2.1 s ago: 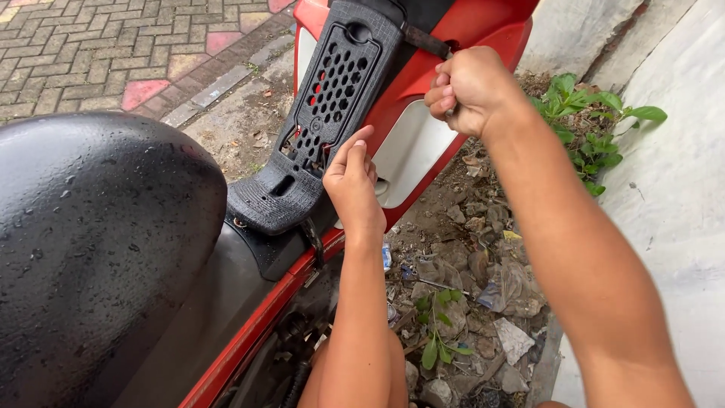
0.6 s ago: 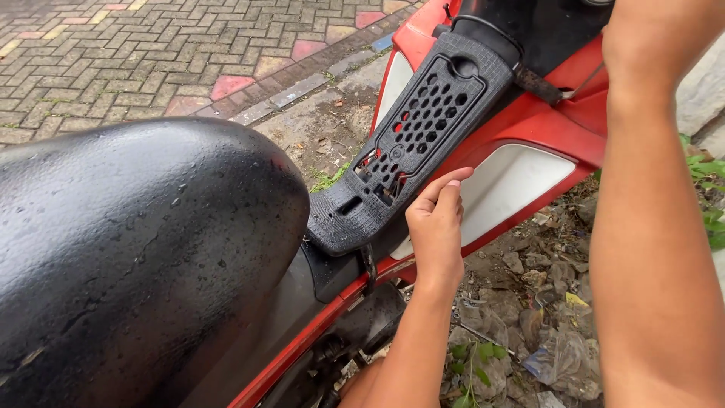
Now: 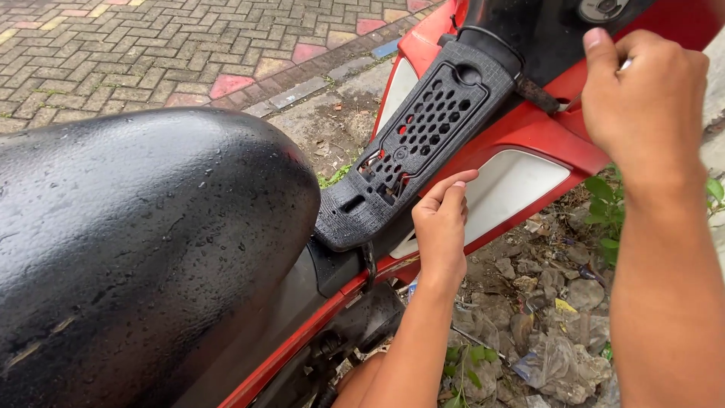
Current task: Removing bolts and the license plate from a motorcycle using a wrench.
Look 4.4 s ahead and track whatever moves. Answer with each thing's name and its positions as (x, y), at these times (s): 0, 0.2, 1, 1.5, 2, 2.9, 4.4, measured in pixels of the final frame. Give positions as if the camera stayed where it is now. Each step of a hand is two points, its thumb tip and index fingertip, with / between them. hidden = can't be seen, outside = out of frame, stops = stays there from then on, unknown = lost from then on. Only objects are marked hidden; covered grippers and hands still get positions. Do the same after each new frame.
silver offset ring wrench: (623, 66) (617, 83) (642, 145) (606, 154) (574, 152) (544, 141) (593, 96)
left hand: (461, 186)/(479, 175) (466, 187)/(484, 176) (483, 187)/(502, 179) (490, 195)/(504, 180) (491, 194)/(505, 180) (451, 178)/(463, 162) (459, 182)/(475, 170)
right hand: (594, 30)/(611, 84) (579, 71)/(576, 93) (631, 178)/(644, 144) (614, 176)/(607, 148) (578, 173)/(575, 149) (523, 152)/(529, 139) (657, 40)/(619, 67)

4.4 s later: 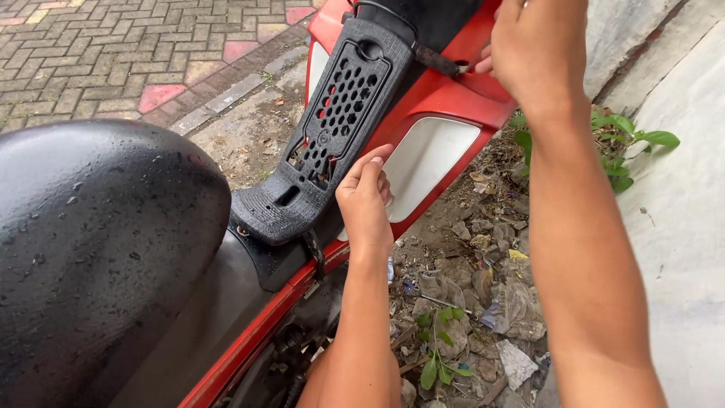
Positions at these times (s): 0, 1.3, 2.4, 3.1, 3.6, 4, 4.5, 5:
silver offset ring wrench: (480, 59) (667, 184) (691, 175) (608, 136) (463, 104) (453, 97) (448, 78) (489, 22)
left hand: (379, 161)/(392, 147) (435, 64)/(431, 68) (433, 61)/(436, 68) (438, 61)/(441, 65) (423, 47)/(425, 29) (419, 52)/(422, 32) (408, 49)/(418, 33) (408, 53)/(417, 32)
right hand: outside/(496, 28) outside/(720, 168) outside (666, 137)/(641, 117) (445, 141)/(454, 127) (429, 129)/(439, 119) (444, 112)/(427, 87) outside/(489, 4)

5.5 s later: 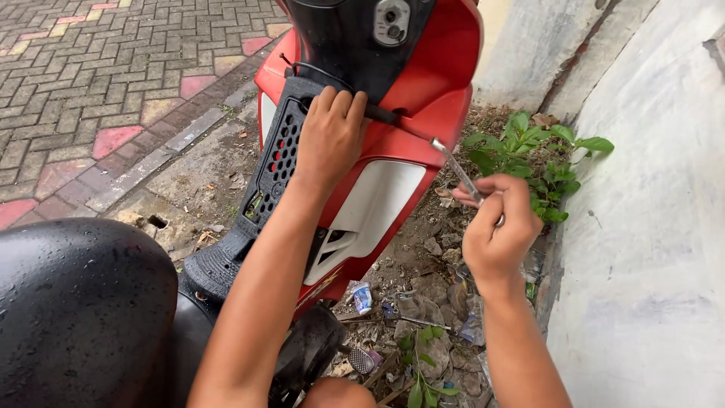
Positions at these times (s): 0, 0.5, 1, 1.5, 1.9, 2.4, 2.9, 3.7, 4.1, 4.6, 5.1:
silver offset ring wrench: (466, 181) (425, 151) (395, 155) (388, 148) (413, 88) (435, 131) (493, 225) (525, 222) (486, 219) (465, 201) (485, 199)
left hand: (363, 111)/(362, 94) (374, 106)/(364, 95) (372, 107)/(363, 95) (368, 109)/(361, 98) (366, 112)/(360, 98) (366, 108)/(360, 96) (304, 88)/(308, 76) (321, 72)/(322, 78) (346, 111)/(353, 102) (328, 128)/(348, 117) (354, 123)/(382, 102)
right hand: (503, 189)/(478, 187) (445, 163)/(428, 159) (392, 181)/(380, 172) (389, 166)/(374, 167) (418, 62)/(413, 78) (471, 123)/(443, 126) (554, 238)/(529, 239) (581, 236)/(560, 233) (543, 227)/(523, 221) (524, 200)/(518, 196) (528, 199)/(523, 193)

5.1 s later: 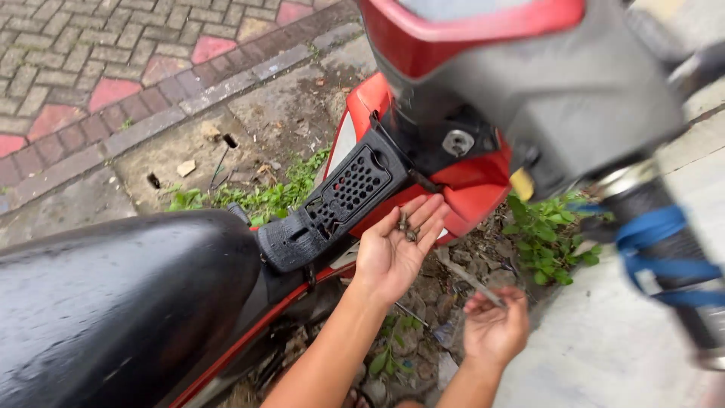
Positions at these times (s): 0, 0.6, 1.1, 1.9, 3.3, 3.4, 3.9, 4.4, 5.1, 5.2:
silver offset ring wrench: (473, 282) (488, 331) outside hidden hidden hidden hidden hidden hidden hidden
handful of small bolts: (408, 229) (305, 219) outside hidden hidden hidden hidden hidden hidden hidden
left hand: (399, 209)/(425, 198) (311, 184)/(386, 140) outside unknown
right hand: (503, 296)/(499, 293) (522, 377)/(497, 344) outside unknown

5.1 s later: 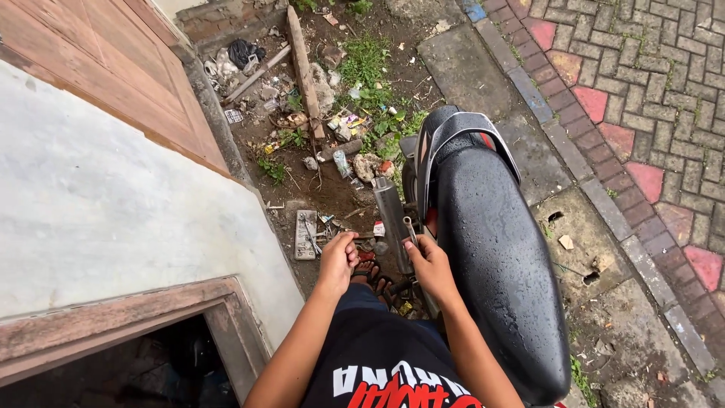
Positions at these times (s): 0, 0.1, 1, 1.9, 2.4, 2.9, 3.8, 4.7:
silver offset ring wrench: (412, 236) (414, 236) (408, 235) (445, 256) (456, 268) (442, 253) (378, 98) outside
handful of small bolts: hidden hidden hidden hidden (327, 240) (294, 264) (282, 81) hidden
left hand: (351, 234)/(357, 236) (353, 235)/(357, 237) (407, 224)/(405, 219) (381, 242)/(389, 244) (322, 231)/(330, 218) (279, 248)/(296, 254) (285, 73)/(288, 77) unknown
right hand: (408, 245)/(402, 245) (415, 245)/(404, 244) (407, 238)/(396, 244) (441, 257)/(429, 260) (451, 259)/(442, 251) (437, 248)/(429, 243) (374, 94)/(371, 91) outside

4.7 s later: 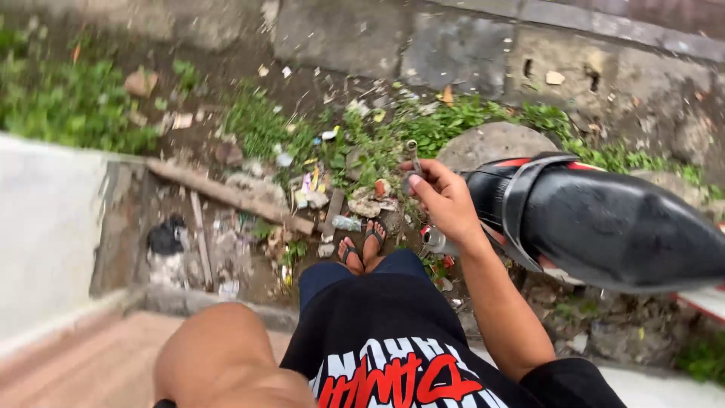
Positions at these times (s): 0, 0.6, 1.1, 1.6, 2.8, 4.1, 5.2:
silver offset ring wrench: (417, 170) outside (703, 201) (471, 182) (443, 251) (387, 169) (439, 294)
right hand: (416, 175)/(406, 166) outside (634, 111)/(704, 23) (450, 169)/(471, 163) (435, 260)/(447, 244) (388, 178)/(379, 175) (430, 308)/(427, 303)

